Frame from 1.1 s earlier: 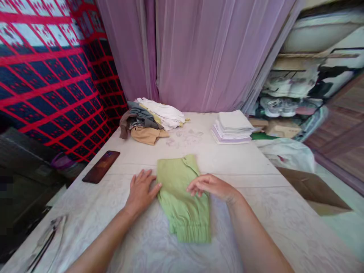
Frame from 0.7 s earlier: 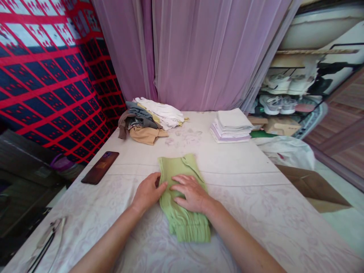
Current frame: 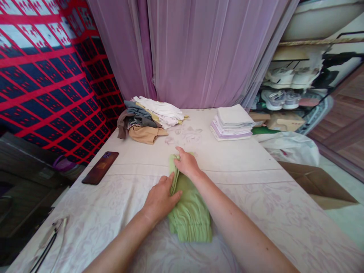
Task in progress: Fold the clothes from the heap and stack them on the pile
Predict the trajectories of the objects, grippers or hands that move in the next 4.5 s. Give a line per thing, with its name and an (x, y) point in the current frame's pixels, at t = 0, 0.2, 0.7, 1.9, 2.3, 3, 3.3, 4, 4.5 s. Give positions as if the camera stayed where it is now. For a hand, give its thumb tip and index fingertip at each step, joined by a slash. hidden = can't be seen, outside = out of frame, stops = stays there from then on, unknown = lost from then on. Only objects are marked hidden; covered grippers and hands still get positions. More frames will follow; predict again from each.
light green shorts: (189, 199) (188, 199) (188, 197) (188, 193) (186, 184) (183, 161) (183, 165) stops
left hand: (178, 191)/(173, 173) (176, 201)/(171, 179) (178, 202)/(178, 187) (185, 199)/(180, 185) (172, 184)/(177, 189) (170, 166)/(165, 153) (170, 169)/(163, 153) (180, 169)/(175, 156) (167, 161)/(162, 154)
right hand: (175, 159)/(176, 147) (174, 160)/(171, 150) (171, 162)/(168, 155) (210, 207)/(194, 200) (201, 184)/(196, 188) (195, 158)/(195, 160) (198, 159)/(198, 153) (186, 163)/(181, 156) (200, 166)/(197, 165)

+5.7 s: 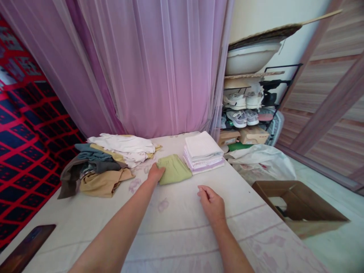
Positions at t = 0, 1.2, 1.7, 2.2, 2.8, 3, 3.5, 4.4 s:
right hand: (201, 190)/(197, 189) (199, 192)/(195, 191) (199, 192)/(197, 191) (194, 222)/(190, 210) (189, 240)/(183, 229) (177, 219)/(171, 212) (172, 194)/(170, 192) (168, 196)/(166, 195)

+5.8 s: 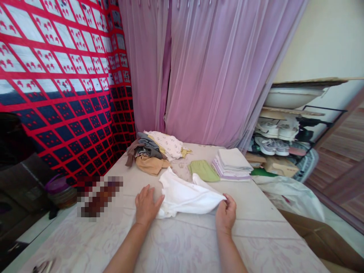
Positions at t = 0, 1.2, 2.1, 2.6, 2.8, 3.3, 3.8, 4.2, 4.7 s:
white sleeveless shirt: (188, 197) (183, 187) (172, 145) (172, 173) (174, 178) (180, 192) (180, 191) (176, 197) (177, 190)
left hand: (160, 196)/(155, 189) (159, 204)/(156, 185) (132, 110)/(130, 107) (152, 111)/(152, 106) unknown
right hand: (223, 200)/(224, 194) (179, 154)/(179, 157) (219, 124)/(218, 123) (222, 130)/(225, 124) unknown

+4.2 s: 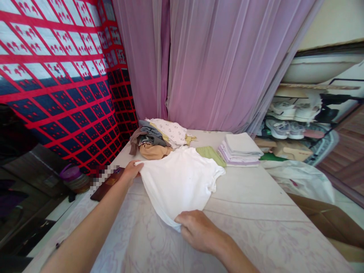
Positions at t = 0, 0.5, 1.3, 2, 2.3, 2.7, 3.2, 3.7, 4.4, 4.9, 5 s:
white sleeveless shirt: (182, 182) (182, 175) (198, 152) (204, 134) (200, 139) (197, 126) (144, 123) (192, 179) (185, 182) stops
left hand: (145, 164)/(142, 162) (143, 164)/(144, 160) (155, 134)/(153, 135) (154, 109)/(156, 108) (150, 111)/(151, 111) (136, 86)/(139, 86) (111, 51)/(116, 58) (210, 146)/(208, 136) (142, 190)/(138, 184) (139, 184)/(135, 185) (139, 183)/(135, 182)
right hand: (187, 230)/(182, 236) (203, 200)/(195, 199) (246, 147)/(245, 151) (265, 104)/(271, 110) (254, 115)/(253, 115) (270, 78)/(274, 85) (199, 140)/(202, 140) (227, 205)/(218, 202) (228, 221)/(222, 216) (231, 216)/(226, 215) (229, 217)/(225, 216)

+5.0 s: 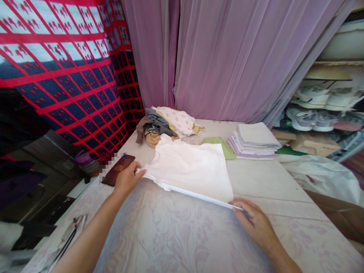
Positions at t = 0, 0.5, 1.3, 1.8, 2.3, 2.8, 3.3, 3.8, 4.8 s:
white sleeveless shirt: (191, 170) (192, 171) (191, 164) (192, 162) (190, 163) (190, 164) (191, 165) (188, 163) (188, 165)
left hand: (145, 170)/(141, 169) (165, 201)/(166, 186) (175, 170)/(175, 172) (159, 178)/(156, 166) (155, 161)/(152, 161) (148, 175)/(150, 167) (150, 169)/(150, 169) (151, 166)/(152, 169) (150, 166)/(150, 163)
right hand: (235, 208)/(231, 207) (232, 211)/(227, 209) (230, 181)/(228, 184) (228, 178)/(228, 171) (227, 178)/(226, 175) (227, 179)/(226, 177) (228, 179)/(227, 176) (193, 172)/(189, 168) (172, 182)/(167, 178)

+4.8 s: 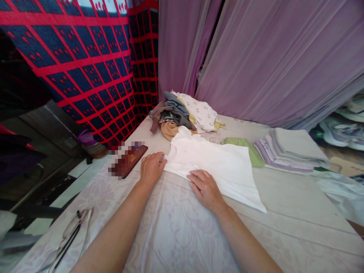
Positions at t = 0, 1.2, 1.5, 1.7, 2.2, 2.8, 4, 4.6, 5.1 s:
white sleeveless shirt: (212, 167) (205, 161) (207, 160) (207, 159) (209, 160) (230, 147) (217, 173) (209, 167) (207, 165)
left hand: (164, 160)/(164, 157) (187, 175)/(187, 175) (185, 174)/(185, 171) (184, 174)/(185, 169) (176, 165)/(175, 159) (184, 133)/(178, 134) (166, 172)/(175, 174) (176, 166)/(175, 165) (196, 182)/(201, 178)
right hand: (191, 184)/(185, 178) (257, 194)/(252, 192) (258, 193)/(255, 195) (263, 189)/(259, 189) (257, 189)/(250, 183) (319, 165)/(308, 163) (293, 215)/(285, 217) (265, 193)/(257, 191) (249, 191)/(238, 183)

